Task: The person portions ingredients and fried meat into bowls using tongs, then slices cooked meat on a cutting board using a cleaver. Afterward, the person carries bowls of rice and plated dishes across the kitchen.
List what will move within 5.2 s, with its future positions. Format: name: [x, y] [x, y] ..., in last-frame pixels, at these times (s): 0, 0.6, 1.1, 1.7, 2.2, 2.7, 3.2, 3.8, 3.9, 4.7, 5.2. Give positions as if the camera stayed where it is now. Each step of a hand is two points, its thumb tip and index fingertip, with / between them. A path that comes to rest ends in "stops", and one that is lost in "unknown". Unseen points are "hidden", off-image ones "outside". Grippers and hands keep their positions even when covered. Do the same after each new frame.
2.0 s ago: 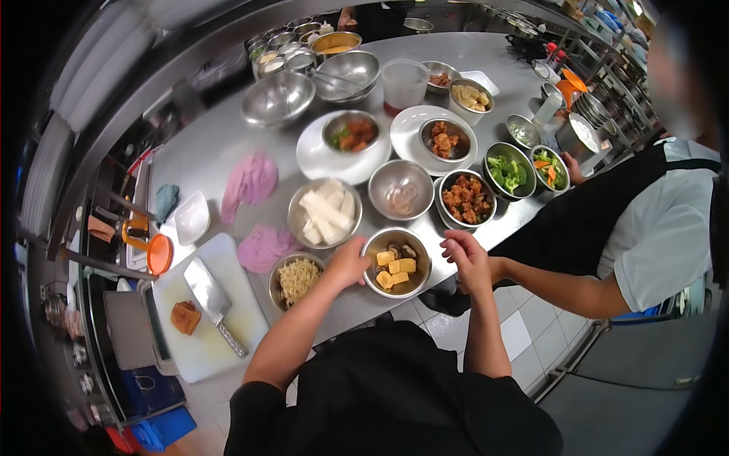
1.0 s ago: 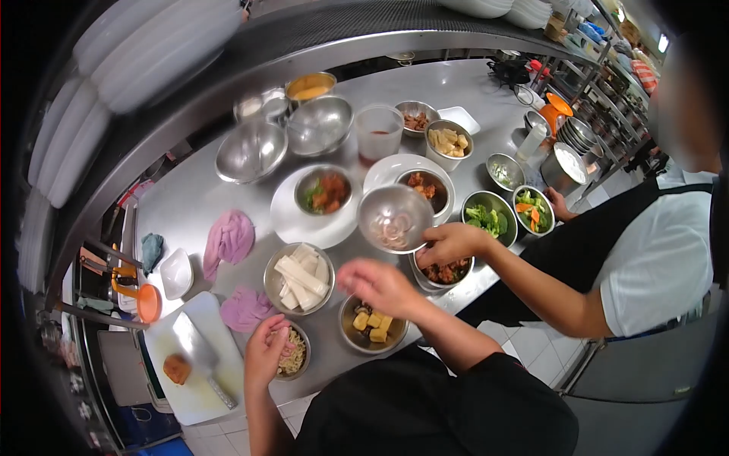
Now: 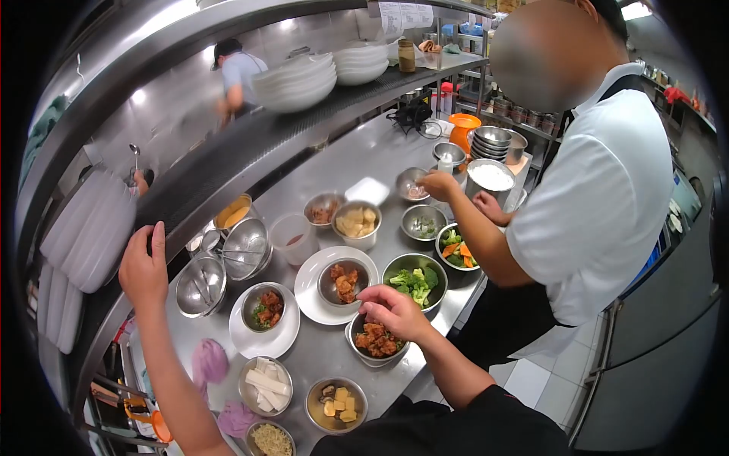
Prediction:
white plate with steel bowl of fried chicken: [338, 284] [338, 284] [338, 284] [338, 284] [338, 284] [338, 284] [338, 284] [348, 297] [347, 297] [343, 245] [321, 192]
left hand: [158, 225]/[150, 230] [159, 223]/[149, 226] [160, 226]/[151, 229] [153, 255]/[147, 258] [161, 233]/[149, 232] [170, 205]/[159, 214] [153, 225]/[144, 237] [161, 239]/[160, 255] [161, 242]/[159, 257] [151, 245]/[147, 248] [165, 239]/[168, 254]
right hand: [367, 303]/[360, 296] [352, 308]/[346, 302] [353, 321]/[346, 315] [364, 360]/[360, 355] [367, 262]/[363, 259] [411, 221]/[404, 224] [387, 210]/[382, 211] [371, 274]/[368, 274] [370, 273]/[367, 272] [372, 217]/[367, 219] [353, 180]/[351, 185]

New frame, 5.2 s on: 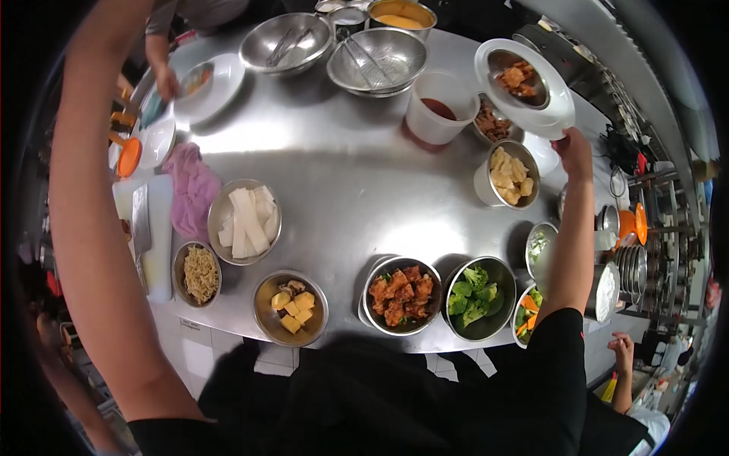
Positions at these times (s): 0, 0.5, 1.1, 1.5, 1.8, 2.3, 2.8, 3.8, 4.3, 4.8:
white plate with steel bowl of fried chicken: [523, 87] [503, 70] [383, 146] [496, 88] [515, 91] [502, 102] [494, 75] stops
steel bowl of fried meat pieces: [402, 295] [402, 295] [402, 295] [402, 295] [402, 295] [402, 295] [400, 306] [187, 88] [172, 70] [183, 71]
small white dish: [364, 308] [364, 308] [364, 308] [364, 308] [364, 308] [363, 318] [361, 327] [168, 106] [161, 85] [175, 86]
right hand: [566, 125]/[558, 124] [556, 110]/[548, 109] [470, 160]/[461, 151] [550, 126]/[543, 124] [546, 86]/[541, 89] [520, 88]/[521, 98] [404, 283]/[382, 269] [185, 95]/[188, 98] [165, 76]/[170, 75] [204, 55]/[212, 50]

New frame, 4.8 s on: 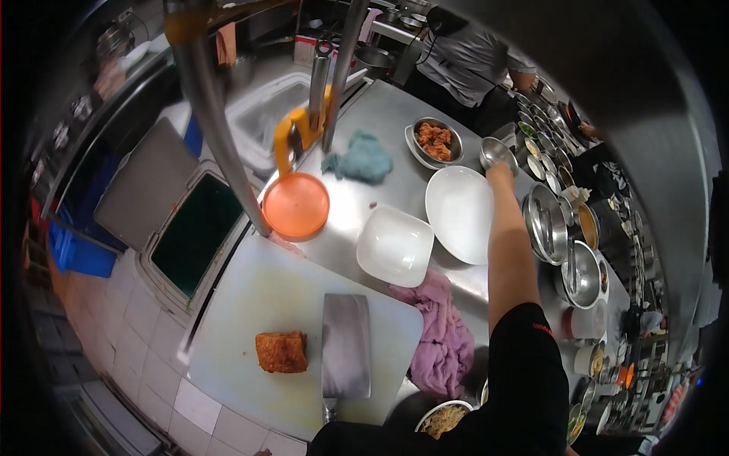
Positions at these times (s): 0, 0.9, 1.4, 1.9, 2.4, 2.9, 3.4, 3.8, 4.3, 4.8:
small empty steel bowl: [498, 156] [537, 321] stops
steel cleaver: [345, 348] [345, 348] [345, 348] [360, 333] [335, 346] [323, 355] [313, 334] [301, 327] [316, 357] [292, 315]
left hand: [263, 446]/[270, 451] [190, 425]/[201, 422] [237, 384]/[236, 368] [133, 260]/[129, 241] [251, 376]/[245, 357] [252, 375]/[248, 359] [249, 374]/[244, 356] [257, 375]/[249, 360] [254, 378]/[249, 364] [246, 375]/[243, 361]
right hand: [494, 163]/[497, 161] [545, 350]/[551, 338] outside/[435, 448] [313, 423]/[335, 400] outside outside [286, 420]/[300, 418] [307, 425]/[317, 424] outside [260, 406]/[279, 406]

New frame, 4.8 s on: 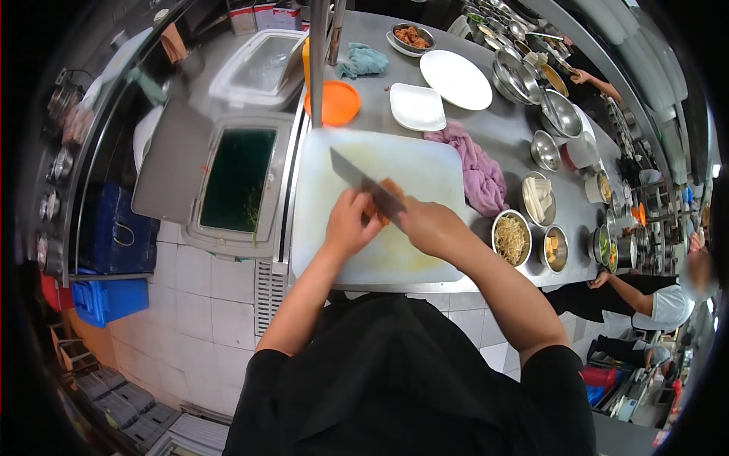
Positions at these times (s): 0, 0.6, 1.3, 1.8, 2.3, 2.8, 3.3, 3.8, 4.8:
steel cleaver: [368, 187] [362, 192] [421, 191] [382, 174] [373, 172] [463, 219] [482, 217] [465, 201] [447, 164]
roast pork belly: [384, 201] [384, 203] [391, 200] [387, 200] [388, 197] [380, 205] [360, 209] stops
left hand: [372, 215]/[368, 200] [374, 218]/[368, 204] [395, 197]/[381, 188] [386, 195]/[377, 188] [389, 196]/[382, 186] [392, 191]/[386, 168] [448, 197]/[434, 180] [446, 219]/[437, 193] [435, 222]/[430, 199]
right hand: [404, 214]/[415, 212] [400, 227]/[409, 226] [467, 225]/[476, 222] [424, 204]/[431, 201] [411, 204]/[420, 201] [491, 251]/[495, 252] [502, 262]/[501, 265] [498, 239]/[501, 236] [480, 216]/[478, 205]

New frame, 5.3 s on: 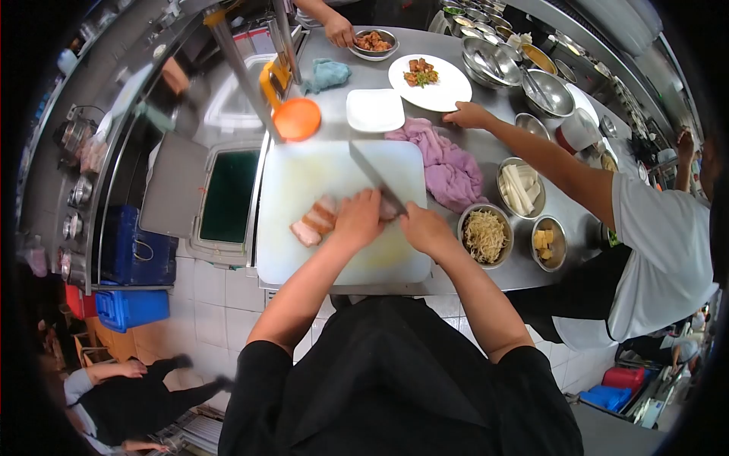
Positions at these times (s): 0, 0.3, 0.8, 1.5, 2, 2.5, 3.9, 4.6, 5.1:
steel cleaver: [377, 178] [377, 175] [408, 190] [400, 195] [372, 178] [357, 200] [309, 154] [295, 178] [314, 178]
roast pork belly: [318, 220] [315, 219] [300, 226] [313, 222] [385, 218] [386, 222] [328, 201] [320, 209] [317, 231]
left hand: [379, 220]/[375, 190] [379, 218]/[377, 193] [368, 194]/[353, 175] [360, 238]/[368, 214] [372, 235]/[366, 216] [369, 240]/[365, 225] [313, 207]/[311, 204] [300, 214]/[297, 210] [314, 242]/[300, 230]
right hand: [405, 213]/[411, 212] [406, 215]/[412, 212] [432, 241]/[437, 239] [426, 234]/[430, 233] [399, 230]/[406, 226] [390, 239]/[399, 234] [349, 207]/[357, 203] [332, 212]/[339, 206] [347, 214]/[356, 210]

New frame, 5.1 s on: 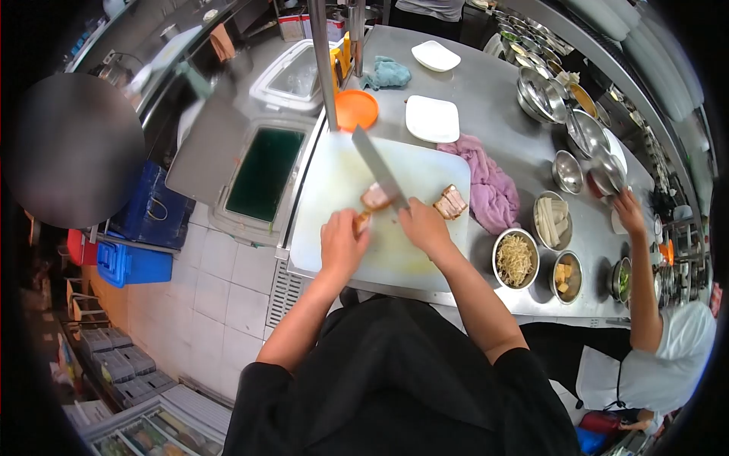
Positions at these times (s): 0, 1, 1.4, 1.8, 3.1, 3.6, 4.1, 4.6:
steel cleaver: [378, 168] [334, 202] [351, 226] [341, 209] [310, 161] [302, 150] stops
roast pork belly: [363, 221] [350, 226] [353, 225] [347, 231] [354, 221] [354, 221] [425, 215] [450, 201]
left hand: [365, 231]/[354, 216] [343, 234]/[337, 215] [329, 229]/[329, 223] [333, 229]/[331, 224] [236, 241]/[247, 239] [309, 242]/[312, 244] [424, 224]/[431, 196] [462, 220]/[456, 194]
right hand: [403, 210]/[411, 208] [367, 232]/[376, 234] [388, 255]/[400, 256] [373, 241]/[384, 242] [336, 163]/[330, 164] [281, 209]/[274, 204] [443, 232]/[456, 213] [480, 214]/[481, 192]

